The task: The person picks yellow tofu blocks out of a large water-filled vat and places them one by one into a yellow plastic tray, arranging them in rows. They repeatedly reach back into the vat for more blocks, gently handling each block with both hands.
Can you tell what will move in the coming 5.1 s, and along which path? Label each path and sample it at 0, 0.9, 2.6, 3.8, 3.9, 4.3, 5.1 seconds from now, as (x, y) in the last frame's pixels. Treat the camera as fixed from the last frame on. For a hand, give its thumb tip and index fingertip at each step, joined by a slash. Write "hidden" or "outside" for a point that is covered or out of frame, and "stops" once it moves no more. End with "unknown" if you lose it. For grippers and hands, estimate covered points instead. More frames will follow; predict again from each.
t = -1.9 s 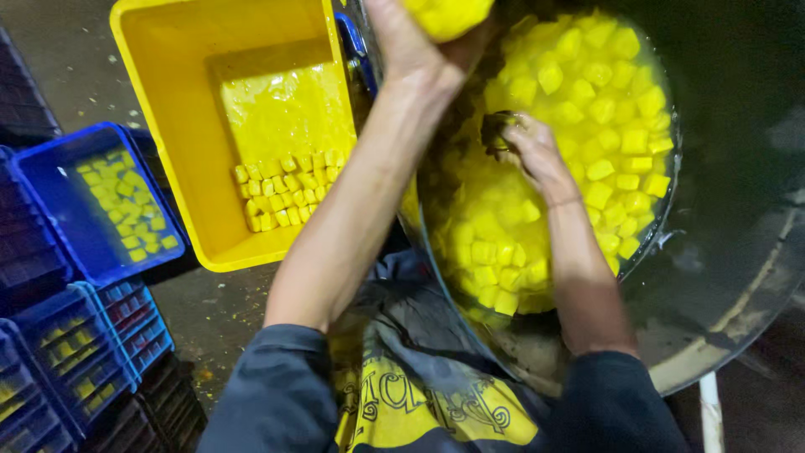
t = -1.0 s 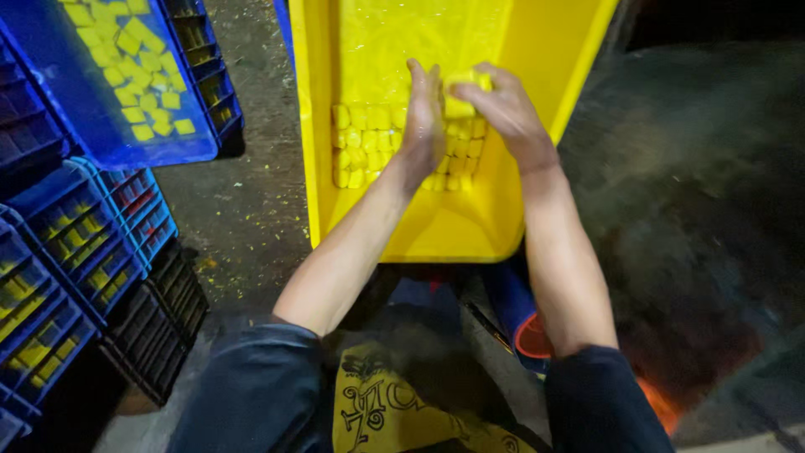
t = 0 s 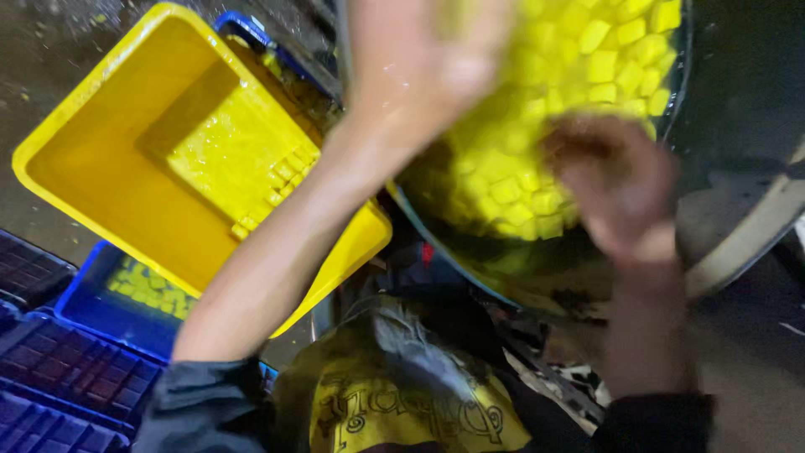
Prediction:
stack of yellow tofu blocks: hidden hidden outside (256, 206) (256, 205) hidden hidden
left hand: (469, 29)/(445, 19) (477, 44)/(476, 21) outside (277, 218)/(257, 222) (286, 217)/(250, 213) (244, 130)/(204, 130) (455, 144)/(457, 134)
right hand: (532, 172)/(545, 138) (508, 6)/outside (443, 27)/(424, 13) (205, 224)/(204, 193) (197, 214)/(201, 189) (283, 266)/(270, 236) (488, 154)/(479, 131)

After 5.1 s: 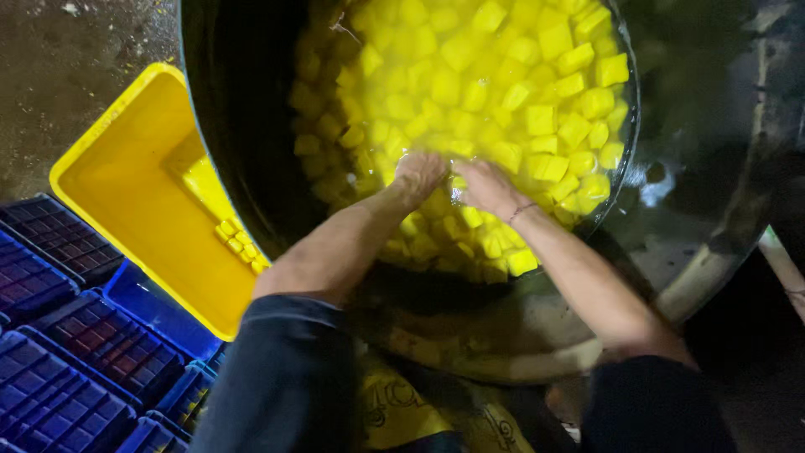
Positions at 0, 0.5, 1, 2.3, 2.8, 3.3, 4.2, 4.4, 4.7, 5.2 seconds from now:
stack of yellow tofu blocks: hidden hidden (458, 71) (240, 52) (246, 244) (257, 170) hidden hidden hidden hidden
left hand: (434, 177)/(439, 168) (469, 99)/(449, 94) (449, 72)/(456, 40) (166, 24)/(186, 29) (238, 206)/(258, 176) (215, 189)/(250, 181) (343, 107)/(324, 89) (501, 173)/(507, 169) (451, 197)/(455, 191) (412, 87)/(405, 77)
right hand: (464, 190)/(455, 167) (479, 50)/(483, 18) (525, 42)/(517, 33) (380, 141)/(374, 112) (236, 290)/(193, 219) (233, 176)/(247, 147) (372, 252)/(379, 225) (496, 175)/(498, 165) (487, 177)/(480, 167) (433, 20)/(462, 15)

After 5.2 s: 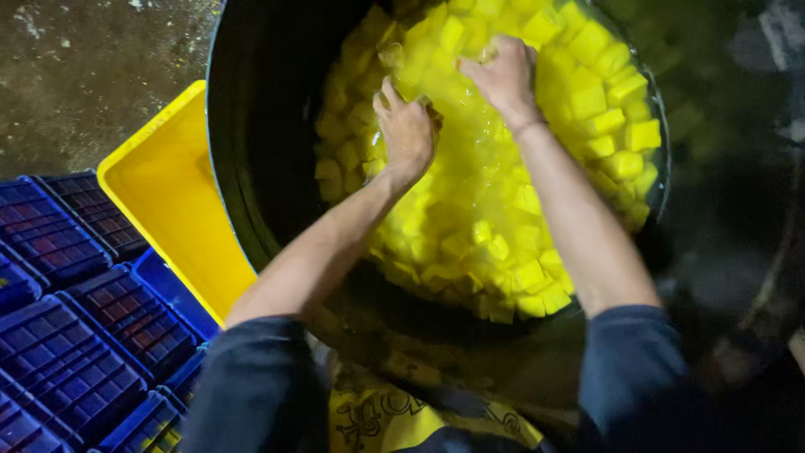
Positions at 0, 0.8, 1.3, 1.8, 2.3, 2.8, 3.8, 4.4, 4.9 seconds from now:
stack of yellow tofu blocks: hidden (496, 110) (466, 65) (337, 169) (248, 241) (243, 221) hidden hidden hidden
left hand: (432, 117)/(427, 107) (480, 76)/(500, 66) (442, 44)/(463, 29) unknown
right hand: (457, 59)/(487, 56) (493, 122)/(503, 99) (507, 157)/(524, 141) (355, 252)/(353, 213) (202, 269)/(211, 236) (211, 225)/(219, 198) (479, 242)/(478, 225) (506, 162)/(510, 150) (503, 57)/(516, 31)

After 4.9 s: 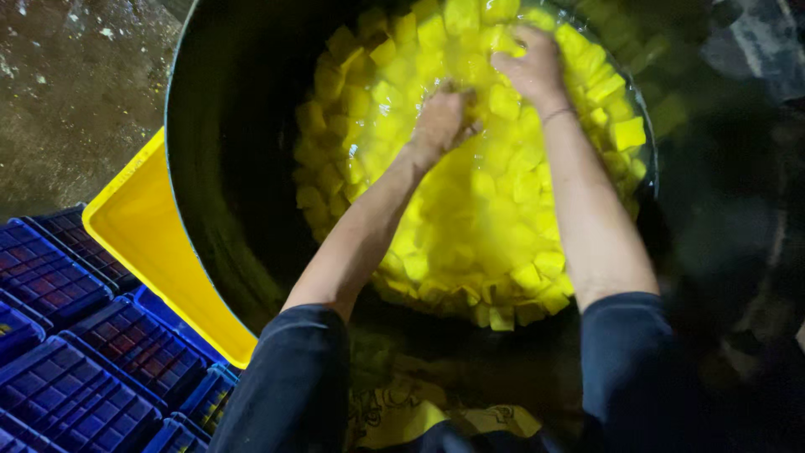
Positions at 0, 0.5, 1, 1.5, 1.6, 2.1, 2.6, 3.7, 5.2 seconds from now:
stack of yellow tofu blocks: hidden (482, 127) (452, 70) (261, 165) (221, 186) (269, 277) (254, 211) hidden hidden
yellow tofu block: hidden hidden hidden (382, 221) (300, 275) hidden hidden hidden hidden
left hand: (477, 120)/(475, 92) (463, 91)/(483, 76) (426, 41)/(442, 19) unknown
right hand: (486, 49)/(498, 20) (479, 131)/(488, 111) (483, 136)/(498, 115) (382, 228)/(370, 197) (297, 299)/(294, 247) (237, 311)/(227, 264) (231, 211)/(246, 179) (526, 229)/(533, 210) (484, 136)/(490, 117)

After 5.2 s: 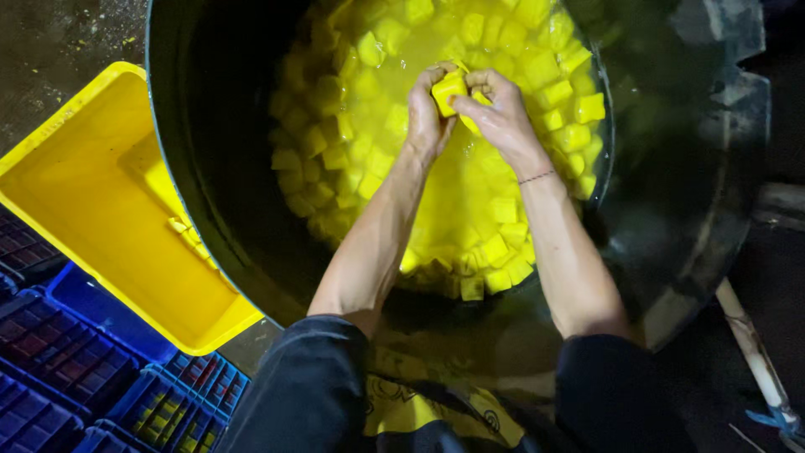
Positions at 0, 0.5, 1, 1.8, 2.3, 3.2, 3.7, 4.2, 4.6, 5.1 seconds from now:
stack of yellow tofu blocks: (454, 94) (423, 26) (310, 102) (191, 181) (205, 191) hidden hidden hidden hidden hidden
stack of yellow tofu blocks: hidden hidden hidden hidden hidden hidden hidden (429, 94) (453, 99) (435, 39)
left hand: (438, 62)/(452, 55) (394, 11)/outside unknown
right hand: (456, 100)/(462, 83) (447, 97)/(456, 80) (326, 211)/(318, 171) (127, 209)/(144, 175) (153, 193)/(164, 175) (456, 211)/(455, 186) (479, 71)/(496, 73) (443, 41)/(454, 23) (449, 102)/(457, 84) (452, 131)/(451, 124)

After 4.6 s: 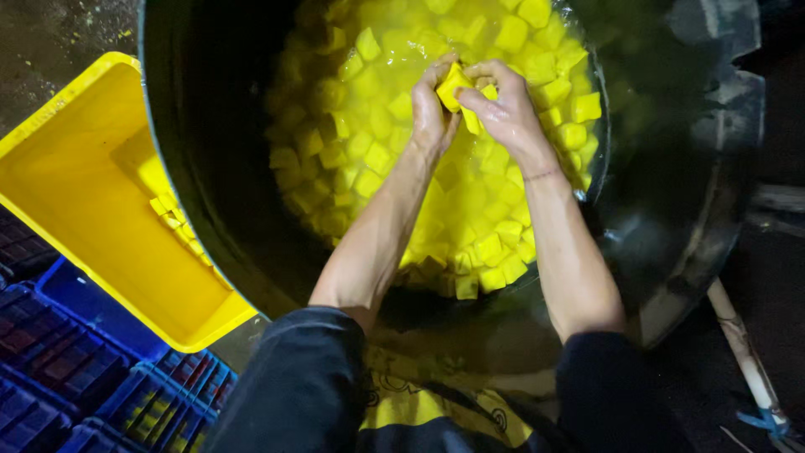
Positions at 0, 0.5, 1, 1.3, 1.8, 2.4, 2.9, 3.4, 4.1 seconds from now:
stack of yellow tofu blocks: (458, 91) (441, 27) (204, 93) (224, 196) (206, 130) (228, 141) hidden hidden hidden
left hand: (446, 59)/(460, 45) outside (116, 67)/(147, 43) (202, 176)/(212, 142) (156, 159)/(199, 145) (203, 141)/(202, 127) (449, 183)/(460, 150) (431, 196)/(435, 195) (408, 108)/(409, 91)
right hand: (455, 92)/(464, 74) (456, 124)/(455, 118) (301, 226)/(297, 186) (171, 267)/(117, 183) (155, 144)/(175, 125) (196, 204)/(197, 184) (444, 206)/(448, 189) (449, 181)/(441, 160) (416, 62)/(418, 37)

